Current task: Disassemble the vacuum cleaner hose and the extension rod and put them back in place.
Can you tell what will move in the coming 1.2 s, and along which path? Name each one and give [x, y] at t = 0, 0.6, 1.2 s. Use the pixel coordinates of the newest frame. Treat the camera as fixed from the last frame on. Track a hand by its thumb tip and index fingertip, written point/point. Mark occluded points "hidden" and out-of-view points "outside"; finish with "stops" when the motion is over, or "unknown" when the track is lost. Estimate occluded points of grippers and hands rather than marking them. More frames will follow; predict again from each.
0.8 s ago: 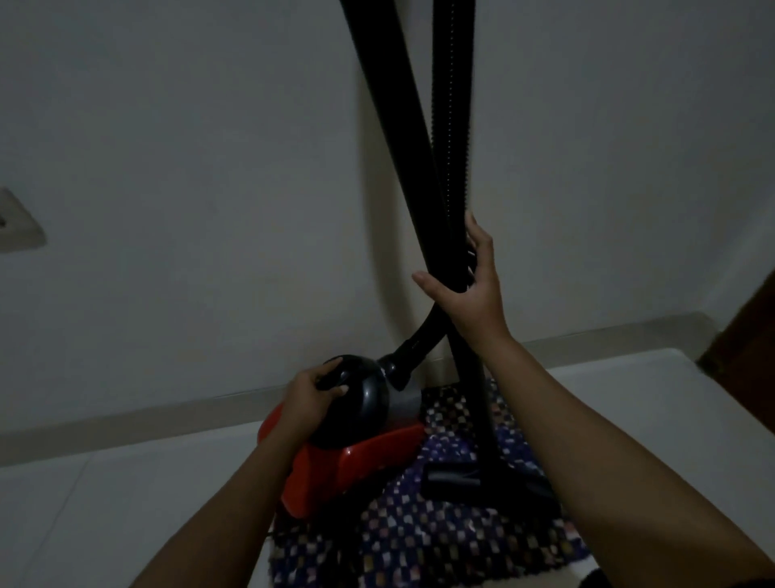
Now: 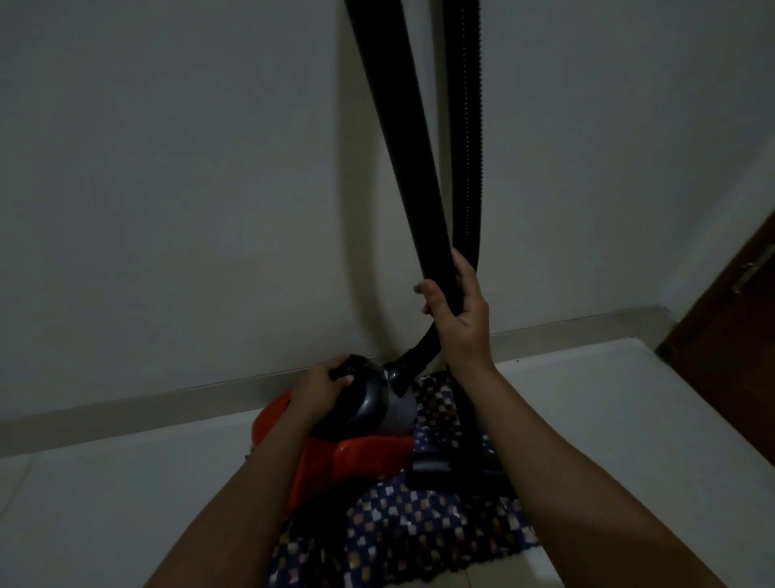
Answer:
black extension rod with floor nozzle: [434, 242] [404, 257] [405, 255]
right hand: [421, 279]/[439, 243] [398, 288]/[410, 256] [399, 296]/[407, 271]

